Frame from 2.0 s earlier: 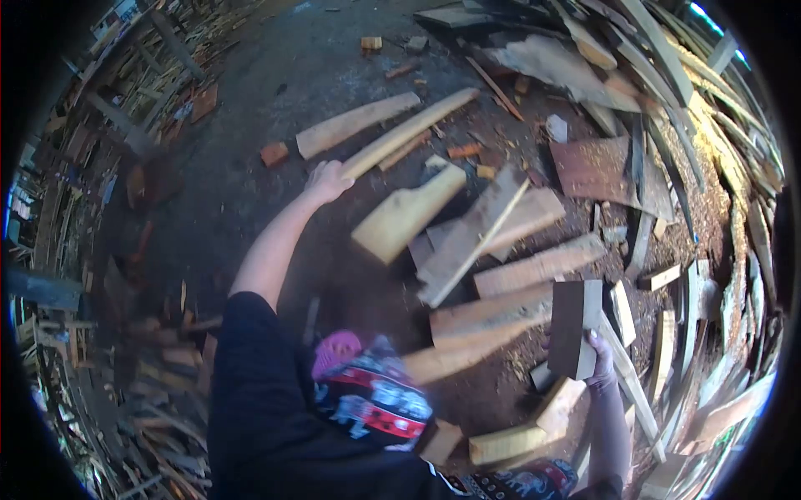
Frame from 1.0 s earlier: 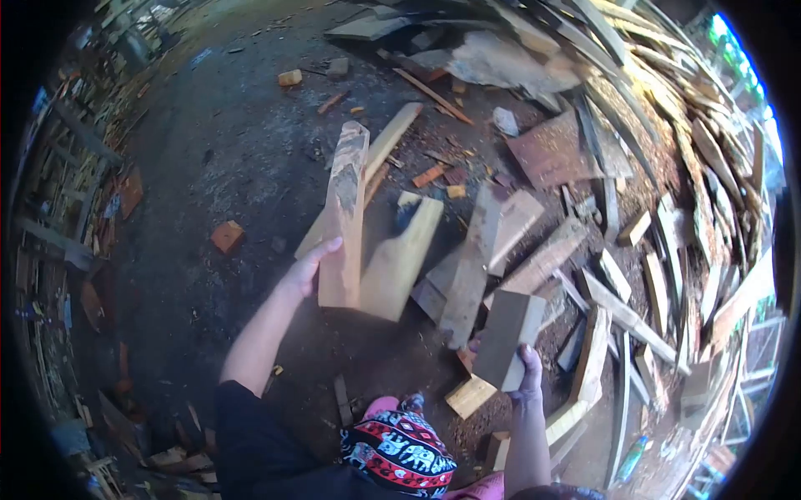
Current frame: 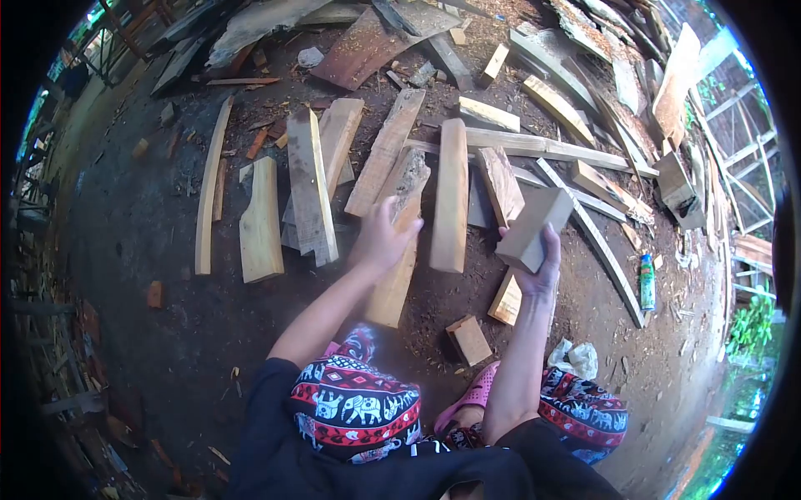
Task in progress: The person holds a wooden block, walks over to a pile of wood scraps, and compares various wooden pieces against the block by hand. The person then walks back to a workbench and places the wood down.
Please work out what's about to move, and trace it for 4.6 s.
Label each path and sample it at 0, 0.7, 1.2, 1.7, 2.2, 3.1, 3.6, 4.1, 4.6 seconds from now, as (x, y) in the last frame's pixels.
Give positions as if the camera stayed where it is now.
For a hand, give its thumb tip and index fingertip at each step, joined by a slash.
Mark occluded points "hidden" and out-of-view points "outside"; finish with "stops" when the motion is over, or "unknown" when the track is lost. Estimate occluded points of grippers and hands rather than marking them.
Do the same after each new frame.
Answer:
grey-brown rectangular wooden block: (534, 229) (524, 232) (496, 223) (455, 224) (408, 213) (352, 223) (367, 232) (376, 232) (375, 230)
brown plank with rough bark edge: (398, 237) (337, 217) (329, 250) (368, 236) stops
grey-faced board with pale yellow-white edge: (310, 185) (310, 185) (310, 185) (289, 175) (258, 188) stops
wide reddish-brown plank with splintered ends: (335, 150) (335, 150) (335, 150) (335, 150) (335, 150) (322, 189) (341, 195) (341, 183) (328, 187)
left hand: (419, 225)/(390, 197) (353, 252)/(319, 229) (334, 301)/(300, 274) (285, 219)/(259, 198) (299, 203)/(273, 175) (316, 208)/(314, 189) (341, 229)/(328, 195) (349, 241)/(323, 190) (333, 247)/(329, 204)
right hand: (548, 227)/(526, 215) (537, 234)/(514, 218) (510, 223)/(490, 210) (464, 222)/(446, 217) (411, 211)/(397, 215) (335, 227)/(349, 206) (348, 239)/(360, 212) (358, 252)/(362, 216) (366, 242)/(369, 211)

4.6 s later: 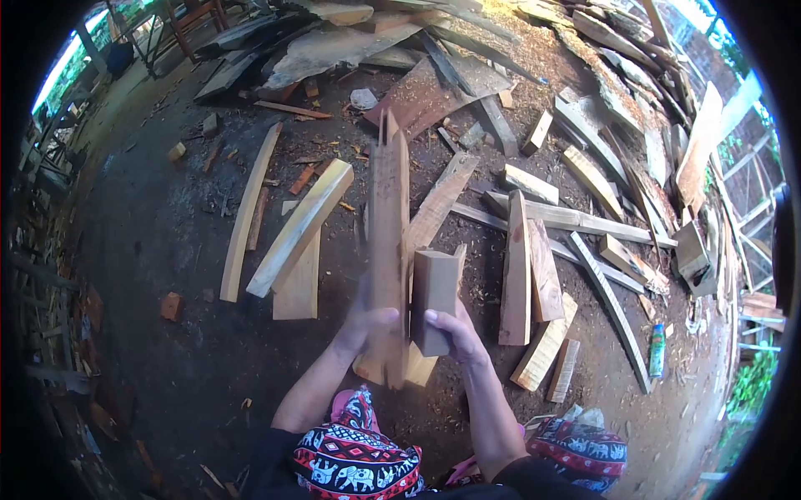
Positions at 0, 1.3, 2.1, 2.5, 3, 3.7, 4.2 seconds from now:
grey-brown rectangular wooden block: (434, 301) (491, 309) (469, 324) (443, 333) stops
wide reddish-brown plank with splintered ends: (389, 250) (438, 295) (456, 276) stops
left hand: (393, 313)/(388, 266) (429, 334)/(416, 289) (422, 334)/(415, 311) (433, 334)/(435, 318) (433, 331)/(438, 317) (432, 336)/(431, 314) (436, 359)/(428, 318)
right hand: (429, 314)/(427, 279) (510, 301)/(491, 292) (479, 305)/(462, 306) (438, 316)/(442, 319) (441, 319)/(443, 328) (457, 339)/(453, 331) (441, 341)/(439, 337)

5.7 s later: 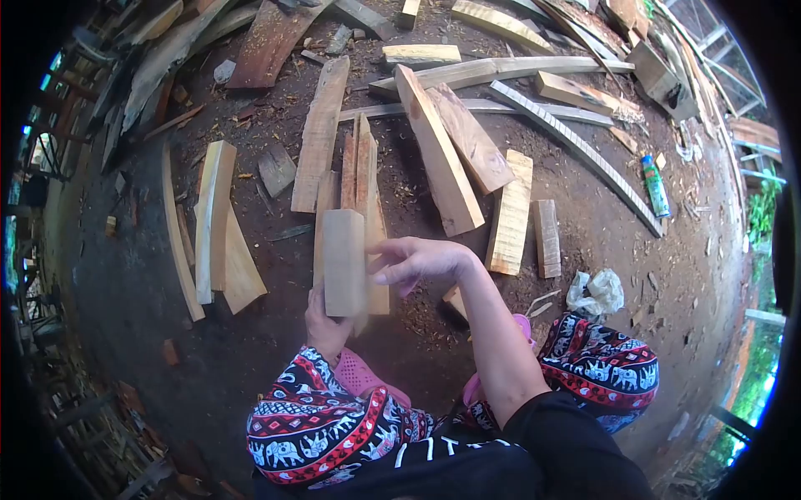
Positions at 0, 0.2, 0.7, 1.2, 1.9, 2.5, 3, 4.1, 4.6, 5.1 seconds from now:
grey-brown rectangular wooden block: (343, 262) (343, 262) (293, 258) (273, 240) stops
wide reddish-brown plank with splintered ends: (358, 194) (358, 194) (358, 194) (351, 220) (364, 224) (380, 227) (309, 254) (292, 232) (290, 223) (299, 221)
small stubby brown wood block: (456, 304) (456, 304) (456, 304) (456, 304) (456, 304) (456, 304) (456, 304) (485, 298) (597, 227) (588, 217)
left hand: (360, 311)/(330, 277) (367, 316)/(317, 262) (282, 269)/(275, 247) (275, 248)/(252, 234) (349, 246)/(338, 219) (345, 248)/(324, 222) (304, 258)/(297, 243) (290, 253)/(266, 226) (296, 251)/(259, 227) (302, 255)/(264, 231)
right hand: (377, 281)/(370, 254) (383, 278)/(370, 252) (382, 263)/(383, 248) (327, 264)/(378, 214) (388, 252)/(373, 225) (397, 224)/(359, 248) (341, 270)/(343, 266) (492, 322)/(506, 285) (588, 241)/(615, 226) (578, 236)/(578, 243)

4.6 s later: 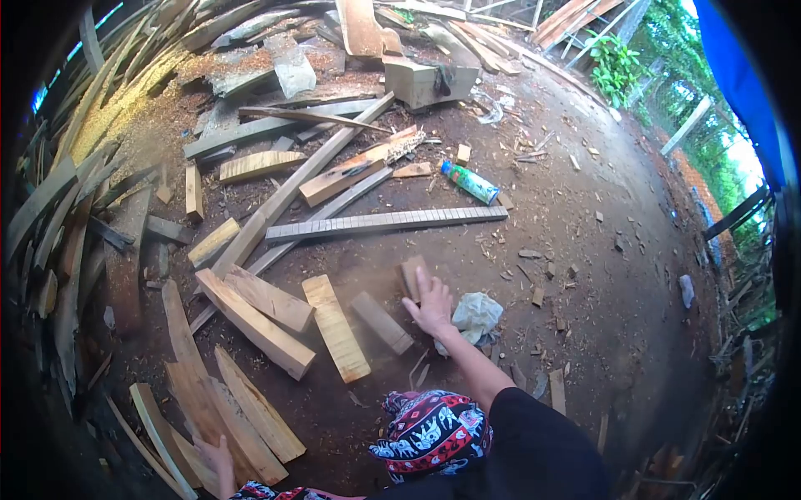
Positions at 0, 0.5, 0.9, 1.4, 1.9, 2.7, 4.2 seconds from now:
wide reddish-brown plank with splintered ends: (206, 422) (210, 419) (209, 418) (214, 419) (221, 420) (235, 421) (217, 454)
left hand: (222, 439)/(190, 434) (224, 440)/(192, 436) (222, 440)/(189, 434) (223, 439)/(189, 433) (219, 435)/(189, 429) (206, 447)/(184, 438) (183, 347)/(166, 335)
right hand: (407, 302)/(421, 271) (387, 312)/(393, 315) (352, 340)/(365, 347) (342, 359)/(345, 355) (326, 362)/(332, 359) (338, 466)/(344, 461) (185, 244)/(191, 242)

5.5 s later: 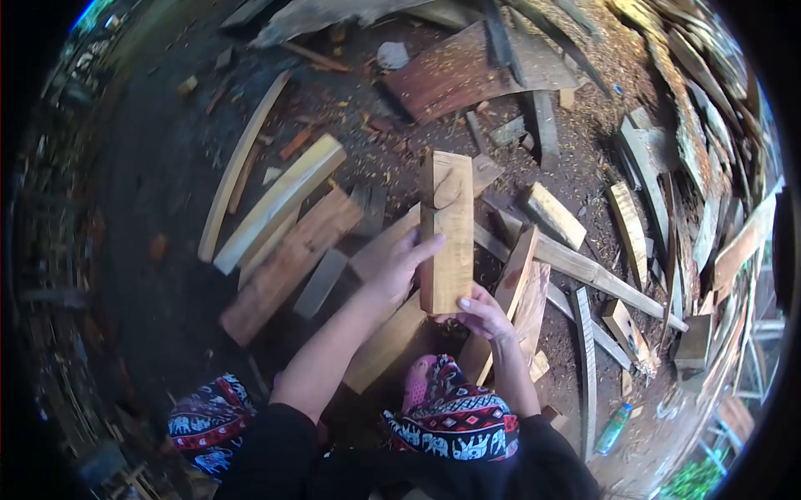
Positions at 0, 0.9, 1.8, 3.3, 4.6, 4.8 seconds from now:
grey-brown rectangular wooden block: (320, 282) (326, 275) (381, 293) (328, 297) (340, 287) (340, 287)
short yellow board with dark crack marking: (447, 232) (438, 270) (418, 249) (363, 264) (351, 230) (341, 218)
left hand: (437, 235)/(445, 224) (326, 287)/(313, 261) (388, 306)/(369, 251) (356, 264)/(342, 248) (331, 230)/(334, 219) (322, 211)/(330, 203)
right hand: (461, 299)/(442, 279) (453, 288)/(414, 278) (406, 281)/(391, 268) (395, 307)/(376, 301) (435, 288)/(428, 311) (444, 277)/(444, 286)

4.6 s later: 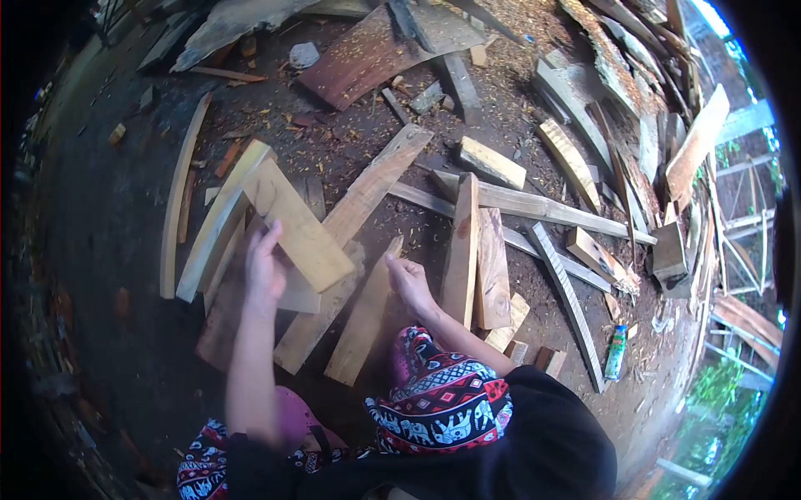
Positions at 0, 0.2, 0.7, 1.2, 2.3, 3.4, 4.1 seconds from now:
long narrow pale wooden batten: (179, 191) (179, 191) (179, 191) (179, 191) (179, 191) (167, 203) (161, 210)
short yellow board with dark crack marking: (295, 222) (284, 210) (317, 237) (316, 232) (284, 249) (281, 286) (302, 345)
short pale yellow block with dark bark side: (492, 162) (492, 162) (487, 159) (499, 128) (489, 149) stops
curved yellow offcut with saw stripes: (569, 164) (569, 164) (569, 164) (569, 164) (548, 147) (429, 128) (429, 128)
left hand: (275, 223)/(276, 214) (262, 204)/(269, 197) (300, 226)/(308, 217) (295, 224)/(305, 213) (290, 241)/(277, 227) (162, 247)/(150, 241) (195, 253)/(187, 236)
right hand: (390, 256)/(390, 280) (396, 242)/(399, 251) (492, 176)/(503, 148) (493, 130)/(507, 145) (565, 178)/(578, 172) (270, 281)/(284, 264) (289, 345)/(303, 331)

